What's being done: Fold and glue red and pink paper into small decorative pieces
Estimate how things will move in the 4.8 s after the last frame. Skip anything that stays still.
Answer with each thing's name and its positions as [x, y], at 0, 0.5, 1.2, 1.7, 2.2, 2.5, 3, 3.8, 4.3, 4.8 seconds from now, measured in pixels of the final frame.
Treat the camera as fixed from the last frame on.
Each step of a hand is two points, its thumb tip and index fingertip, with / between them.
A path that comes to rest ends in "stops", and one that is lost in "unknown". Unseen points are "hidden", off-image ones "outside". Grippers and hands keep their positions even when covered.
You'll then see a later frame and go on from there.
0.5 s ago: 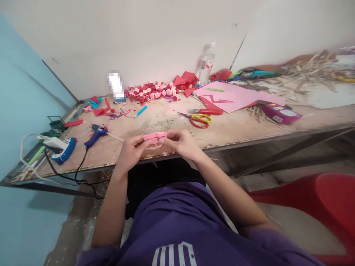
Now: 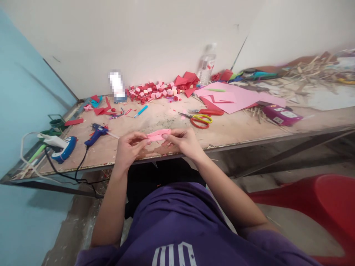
small folded pink paper: [158, 135] [157, 135] [156, 136] [156, 137] [159, 140] [155, 138] [158, 137] [157, 139] [160, 138] [159, 145]
left hand: [152, 140]/[147, 139] [151, 139]/[149, 140] [155, 138]/[155, 144] [157, 140]/[155, 147] [158, 144]/[158, 151] [156, 143]/[154, 150] [155, 140]/[153, 149] [154, 142]/[155, 134] [156, 146]/[155, 138] [153, 141]/[153, 142]
right hand: [161, 134]/[160, 138] [159, 134]/[162, 143] [157, 140]/[158, 145] [155, 144]/[160, 149] [156, 147]/[166, 155] [158, 144]/[163, 151] [157, 143]/[163, 152] [159, 136]/[163, 145] [160, 135]/[164, 139] [159, 140]/[163, 144]

